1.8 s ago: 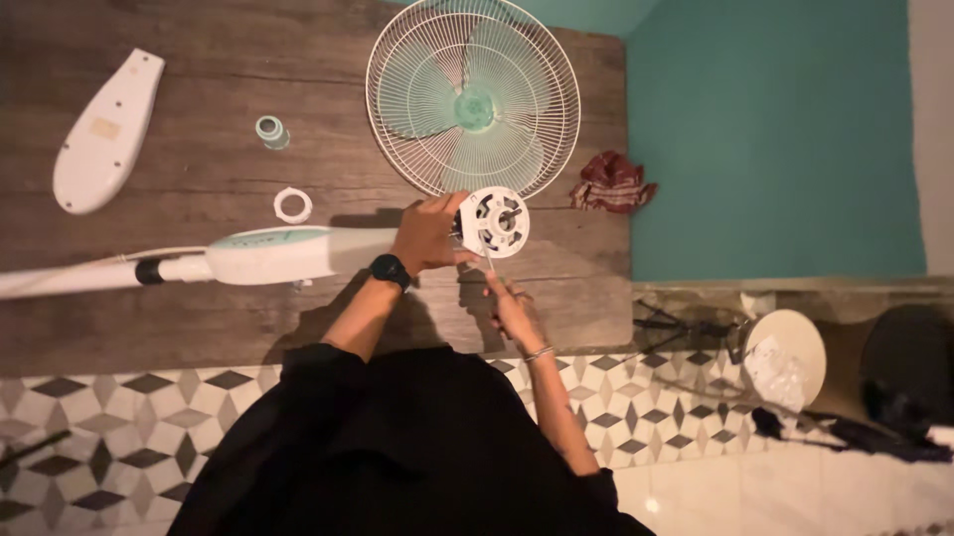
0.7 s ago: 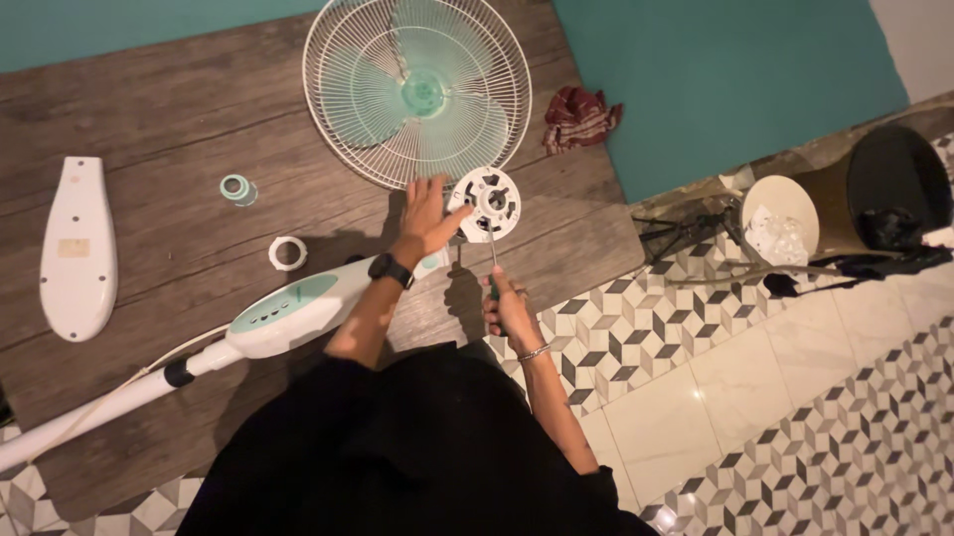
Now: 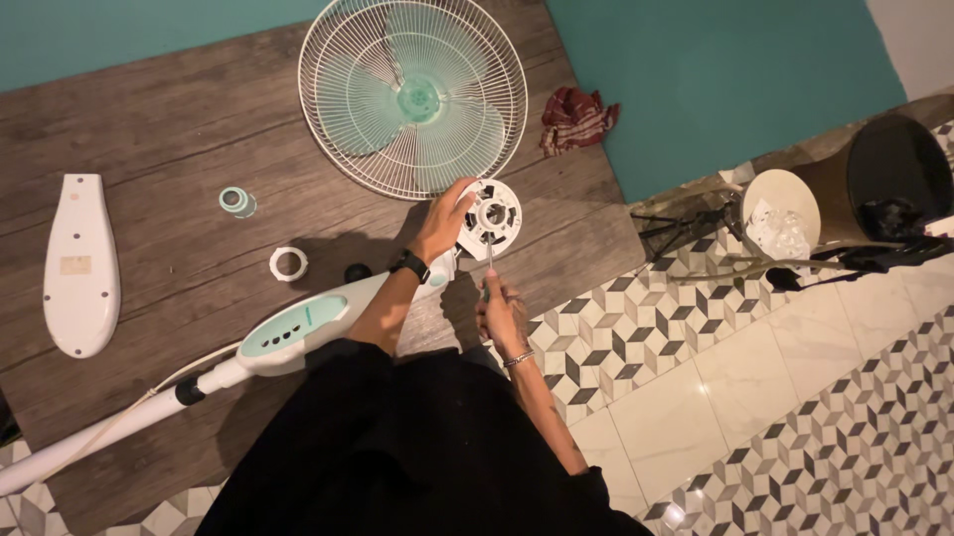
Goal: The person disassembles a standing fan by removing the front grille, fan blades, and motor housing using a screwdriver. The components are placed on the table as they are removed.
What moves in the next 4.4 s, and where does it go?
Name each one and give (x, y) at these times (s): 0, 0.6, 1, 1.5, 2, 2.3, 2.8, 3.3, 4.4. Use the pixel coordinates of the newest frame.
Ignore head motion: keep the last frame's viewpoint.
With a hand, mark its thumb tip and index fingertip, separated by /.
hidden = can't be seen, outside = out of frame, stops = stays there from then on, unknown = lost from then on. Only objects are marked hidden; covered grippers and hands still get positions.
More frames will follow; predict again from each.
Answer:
green-handled screwdriver: (490, 271) (485, 280) (480, 283) (477, 283) (467, 281) (465, 284) (472, 286) (477, 290) (526, 266)
white fan stand with motor: (298, 332) (292, 333) (288, 335) (279, 340) (266, 343) (263, 345) (265, 340) (274, 341) (283, 349)
left hand: (471, 196)/(474, 182) (487, 188)/(499, 178) (484, 190)/(493, 185) (473, 189)/(479, 185) (444, 174)/(466, 191) (454, 187)/(469, 196) (465, 197)/(474, 198) (469, 193)/(474, 198) (474, 198)/(476, 198)
right hand: (492, 271)/(481, 289) (485, 275)/(473, 291) (479, 284)/(470, 303) (472, 284)/(471, 306) (464, 285)/(469, 308) (459, 288)/(465, 310) (469, 292)/(475, 316) (472, 291)/(477, 307) (524, 276)/(528, 270)

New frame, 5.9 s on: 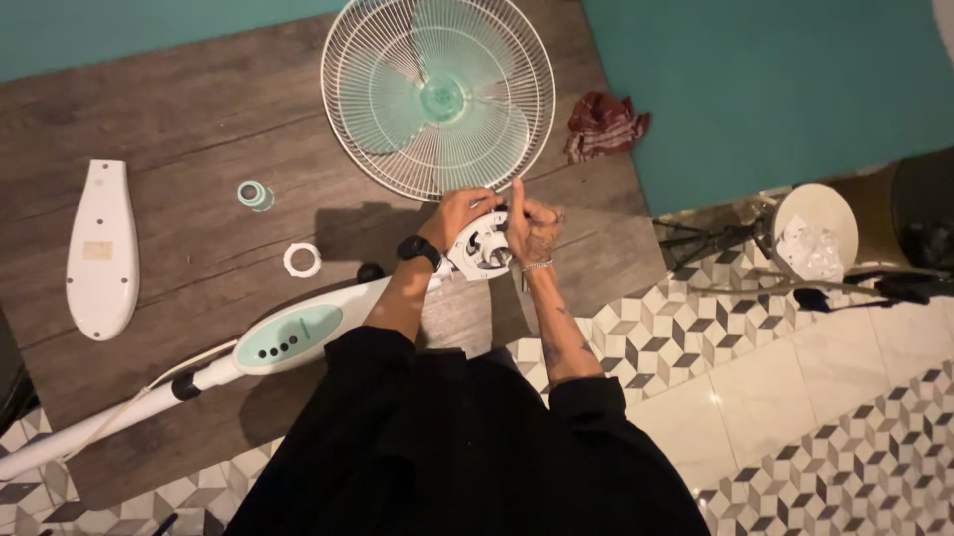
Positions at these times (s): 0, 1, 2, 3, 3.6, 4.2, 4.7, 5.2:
green-handled screwdriver: (525, 216) (529, 204) (526, 239) (508, 230) (515, 248) stops
white fan stand with motor: (294, 338) (294, 331) (284, 340) (268, 338) (258, 335) (257, 350) stops
white vented motor housing cover: hidden hidden (479, 204) (438, 189) (415, 195) (411, 219) stops
left hand: (497, 202)/(495, 200) (492, 193)/(494, 190) (477, 179)/(491, 188) (440, 178)/(407, 166) (434, 187)/(365, 168) (432, 210)/(364, 195) (437, 216)/(359, 205) (437, 207)/(375, 207)
right hand: (515, 185)/(513, 212) (513, 202)/(508, 192) (515, 199)/(522, 236) (475, 221)/(488, 240) (468, 265)/(477, 241) (451, 278)/(466, 238) (447, 279)/(465, 251) (449, 279)/(454, 245)

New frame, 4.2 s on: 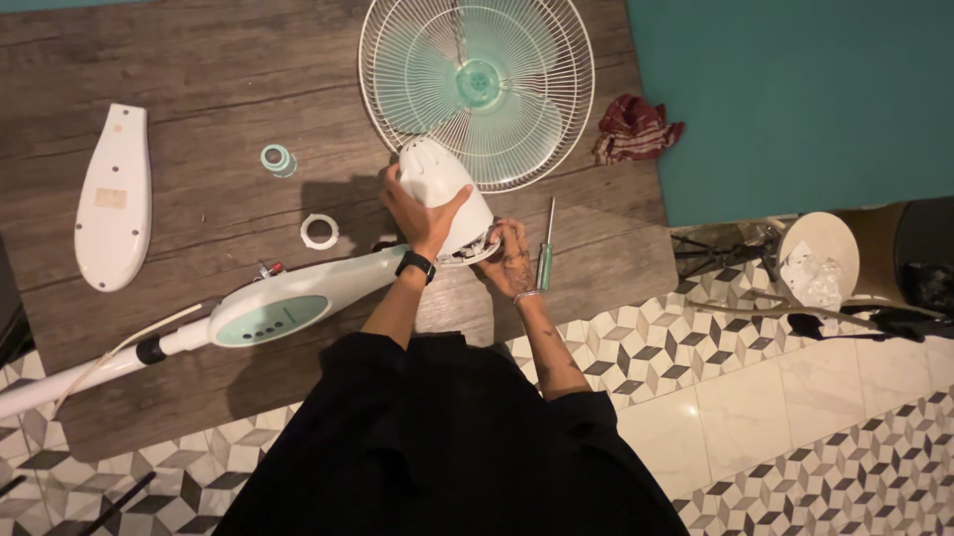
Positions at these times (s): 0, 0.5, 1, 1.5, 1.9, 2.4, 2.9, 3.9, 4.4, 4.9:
white vented motor housing cover: (444, 194) (442, 197) (446, 193) (460, 197) (446, 188) (435, 191) (432, 196) (429, 191) (408, 162) (406, 146)
left hand: (467, 187)/(399, 163) (470, 194)/(392, 173) (472, 185)/(408, 176) (482, 190)/(416, 175) (461, 178)/(404, 176) (441, 174)/(392, 190) (421, 171)/(407, 171) (421, 162)/(409, 184) (402, 135)/(364, 128) (381, 112)/(383, 126)
right hand: (473, 258)/(495, 220) (468, 258)/(491, 233) (470, 259)/(480, 225) (475, 259)/(492, 229) (475, 262)/(483, 230) (472, 253)/(485, 216) (471, 258)/(492, 211) (466, 241)/(486, 222) (476, 256)/(498, 234) (491, 257)/(507, 238)

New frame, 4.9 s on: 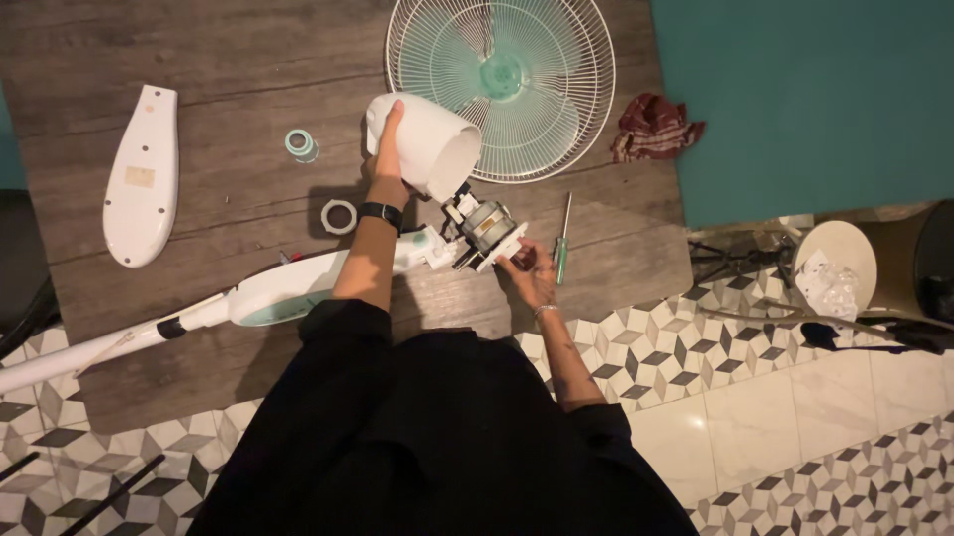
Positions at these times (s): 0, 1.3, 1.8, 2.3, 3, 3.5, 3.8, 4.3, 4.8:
white fan stand with motor: (291, 293) (260, 278) (260, 278) (260, 278) (295, 275) (292, 269) stops
white vented motor housing cover: (423, 144) (300, 80) (281, 46) (291, 62) (327, 71) stops
left hand: (401, 110)/(401, 125) (286, 84)/(283, 84) (327, 87)/(245, 42) (337, 103)/(262, 64) (481, 240)/(472, 193) (489, 240)/(500, 194) (489, 235)/(497, 196) (469, 247)/(500, 199) (460, 256)/(494, 189)
right hand: (500, 260)/(517, 242) (344, 116)/(356, 72) (325, 99)/(333, 39) (388, 116)/(388, 68) (495, 260)/(528, 206) (491, 254)/(513, 217) (492, 253)/(519, 217) (490, 253)/(515, 217) (498, 241)/(523, 208)

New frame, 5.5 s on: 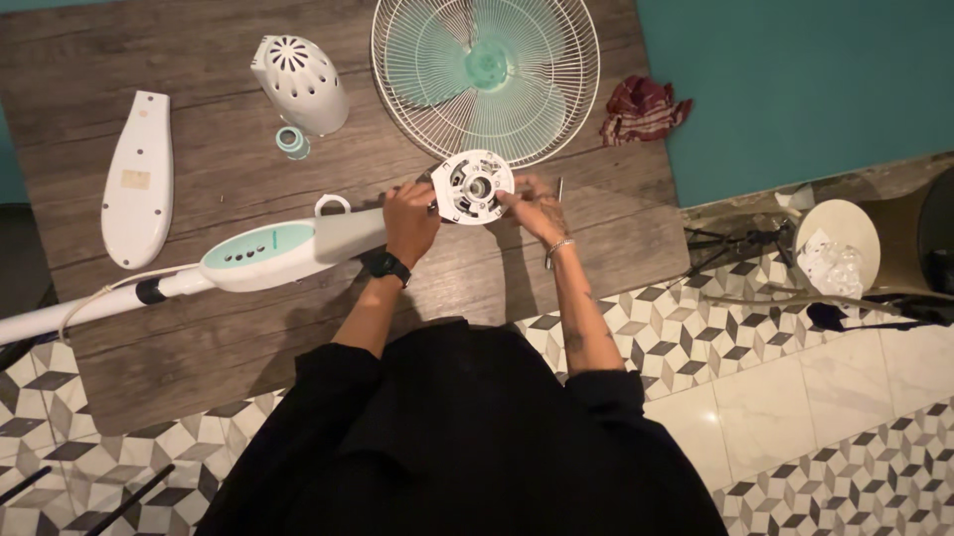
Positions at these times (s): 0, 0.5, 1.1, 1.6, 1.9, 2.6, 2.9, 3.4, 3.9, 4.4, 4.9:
green-handled screwdriver: (560, 197) (560, 197) (560, 197) (560, 197) (559, 225) (530, 204) (528, 200) (502, 197) (503, 179) stops
left hand: (439, 210)/(444, 201) (440, 206)/(439, 205) (464, 200)/(434, 155) (468, 164)/(471, 162) (475, 167)/(474, 162) (480, 176)/(479, 167) (479, 176)/(479, 167) (476, 174)/(478, 166) stops
right hand: (498, 191)/(509, 185) (506, 201)/(510, 183) (503, 183)/(505, 165) (536, 223)/(574, 210) (555, 241)/(574, 230) (555, 216)/(586, 193) (548, 207)/(574, 181) (498, 204)/(508, 176) (503, 184)/(512, 153) (492, 185)/(501, 155) (491, 180)/(503, 153)

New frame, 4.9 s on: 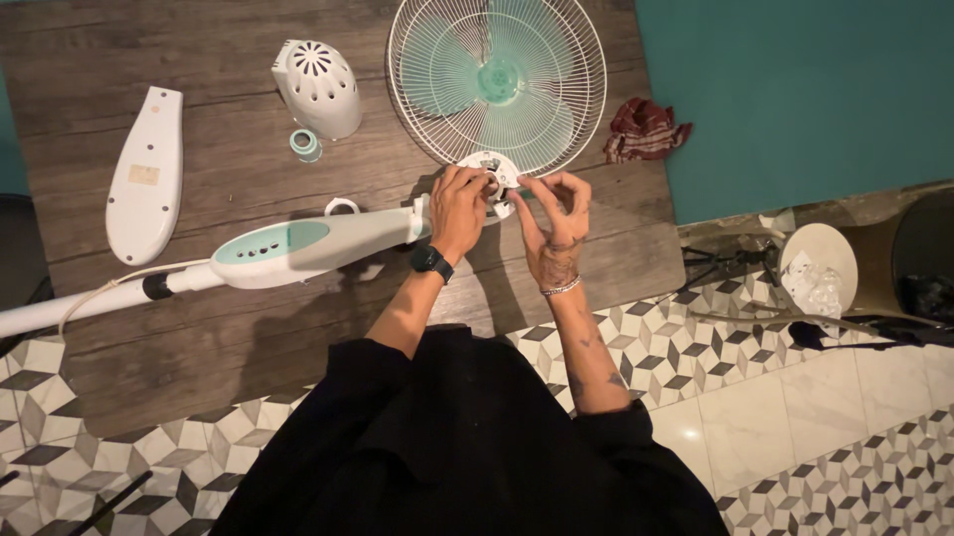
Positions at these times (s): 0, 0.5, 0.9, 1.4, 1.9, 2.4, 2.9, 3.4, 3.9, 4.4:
green-handled screwdriver: (519, 194) (519, 199) (519, 194) (520, 200) (525, 210) (536, 212) (552, 217) (558, 229) (571, 225) (575, 215)
white fan stand with motor: (277, 253) (277, 256) (277, 256) (277, 255) (280, 254) (284, 259) (289, 264) (296, 272) stops
left hand: (484, 191)/(491, 179) (486, 189)/(490, 179) (486, 190)/(490, 178) (485, 190)/(490, 179) (488, 190)/(492, 181) (493, 189)/(494, 181) (495, 194)/(494, 190) (498, 194)/(495, 189) stops
right hand: (510, 199)/(525, 174) (515, 205)/(524, 177) (521, 194)/(530, 178) (516, 197)/(532, 177) (516, 210)/(531, 186) (532, 212)/(545, 188) (537, 218)/(554, 188) (549, 223)/(563, 186) (553, 214)/(571, 186) (564, 204)/(578, 175)

